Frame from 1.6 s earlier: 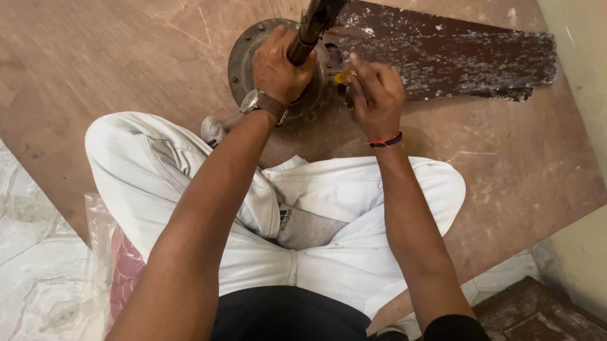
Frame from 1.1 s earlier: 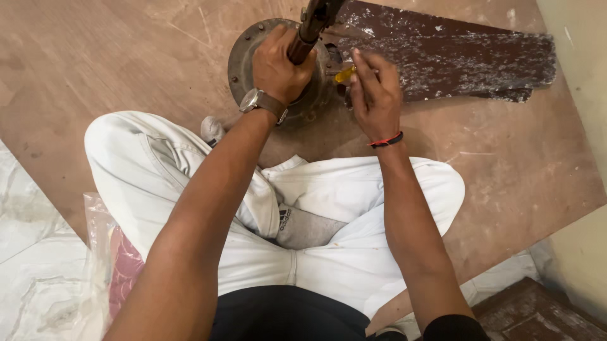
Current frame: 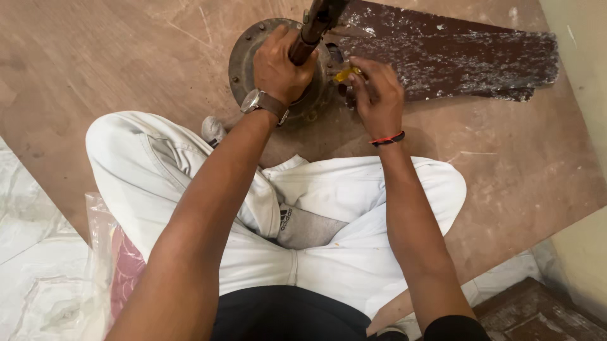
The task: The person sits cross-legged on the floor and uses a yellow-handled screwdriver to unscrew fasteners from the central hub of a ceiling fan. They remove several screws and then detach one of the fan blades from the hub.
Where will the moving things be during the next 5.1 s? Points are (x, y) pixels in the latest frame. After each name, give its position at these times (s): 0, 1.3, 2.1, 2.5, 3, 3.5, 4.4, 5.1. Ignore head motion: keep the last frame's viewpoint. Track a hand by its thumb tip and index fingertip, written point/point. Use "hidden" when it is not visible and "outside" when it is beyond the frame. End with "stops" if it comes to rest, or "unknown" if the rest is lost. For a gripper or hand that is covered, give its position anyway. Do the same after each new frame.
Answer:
yellow-handled screwdriver: (346, 74) (359, 59) (349, 62) (349, 62) (350, 64) (351, 77) (345, 82) (352, 74)
right hand: (353, 75)/(354, 60) (364, 59)/(370, 46) (354, 62)/(359, 40) (351, 59)/(360, 54) (355, 59)/(359, 53) (358, 75)/(356, 64) (362, 88)/(355, 80) (366, 73)/(367, 57)

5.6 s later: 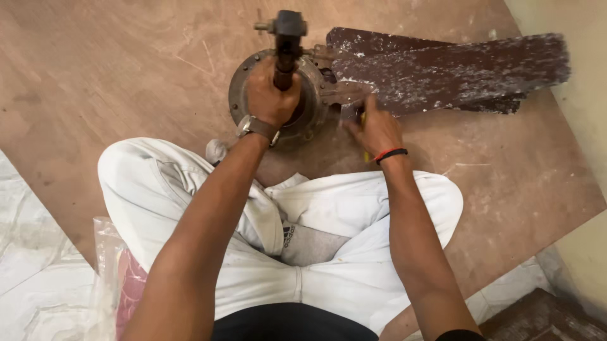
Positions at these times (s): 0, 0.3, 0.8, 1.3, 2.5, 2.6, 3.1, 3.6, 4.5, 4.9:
yellow-handled screwdriver: (364, 133) (368, 149) (367, 139) (337, 142) (340, 151) (341, 153) (366, 105) (358, 98) (342, 100) (340, 102)
left hand: (295, 74)/(291, 68) (293, 73)/(286, 68) (292, 73)/(287, 67) (293, 63)/(279, 74) (289, 67)/(281, 78) (292, 72)/(287, 74) (295, 77)/(289, 71) (297, 81)/(290, 70) (297, 81)/(289, 73) (299, 81)/(290, 75)
right hand: (344, 120)/(365, 110) (365, 109)/(363, 126) (373, 104)/(371, 112) (348, 110)/(338, 110) (312, 133)/(325, 118) (313, 133)/(322, 119) (366, 92)/(372, 76) (354, 97)/(364, 74) (338, 100)/(349, 81) (334, 102)/(346, 75)

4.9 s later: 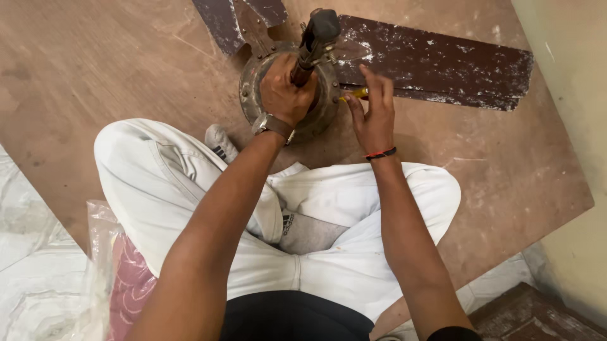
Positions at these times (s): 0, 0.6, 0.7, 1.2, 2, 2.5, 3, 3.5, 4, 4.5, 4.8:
yellow-handled screwdriver: (354, 95) (349, 96) (348, 96) (341, 94) (352, 90) stops
right hand: (347, 94)/(363, 67) (350, 94)/(355, 81) (352, 94)/(354, 82) (347, 94)/(344, 79) (356, 92)/(362, 73) (356, 93)/(362, 73) (356, 93)/(360, 74) (357, 92)/(361, 71) (362, 91)/(365, 70) stops

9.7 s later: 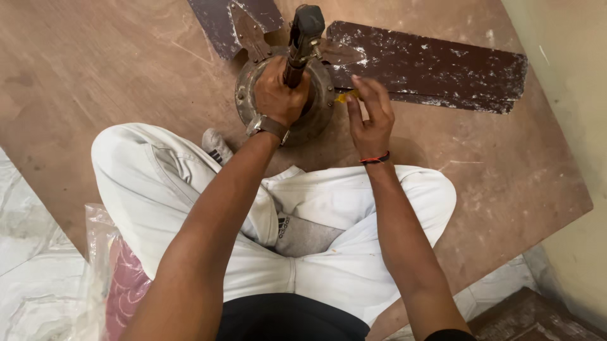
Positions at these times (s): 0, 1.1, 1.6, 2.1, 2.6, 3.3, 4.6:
yellow-handled screwdriver: (346, 96) (347, 96) (346, 95) (363, 103) (345, 111) (345, 111) (354, 143)
right hand: (354, 96)/(356, 76) (352, 96)/(360, 73) (355, 95)/(358, 74) (351, 97)/(356, 88) (334, 108)/(332, 97) (336, 110)/(333, 93) (341, 107)/(339, 111)

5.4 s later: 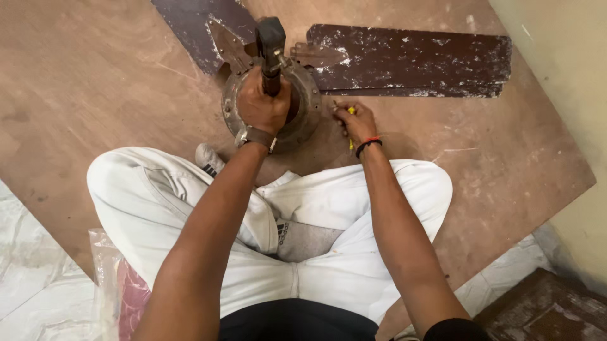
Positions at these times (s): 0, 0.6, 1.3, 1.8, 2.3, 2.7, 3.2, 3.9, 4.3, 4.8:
yellow-handled screwdriver: (351, 128) (352, 121) (358, 128) (363, 132) (345, 84) (333, 87) (328, 91) stops
small metal screw: (335, 105) (335, 118) (334, 136) stops
left hand: (282, 76)/(276, 75) (272, 69)/(269, 72) (273, 71)/(269, 74) (276, 72)/(271, 77) (288, 82)/(277, 67) stops
right hand: (337, 111)/(338, 109) (340, 124)/(338, 115) (351, 133)/(342, 127) (353, 124)/(346, 109) (354, 78)/(358, 66) (339, 82)/(344, 70) (336, 86)/(340, 74) (331, 85)/(332, 67) (336, 82)/(339, 67) (334, 83)/(337, 67)

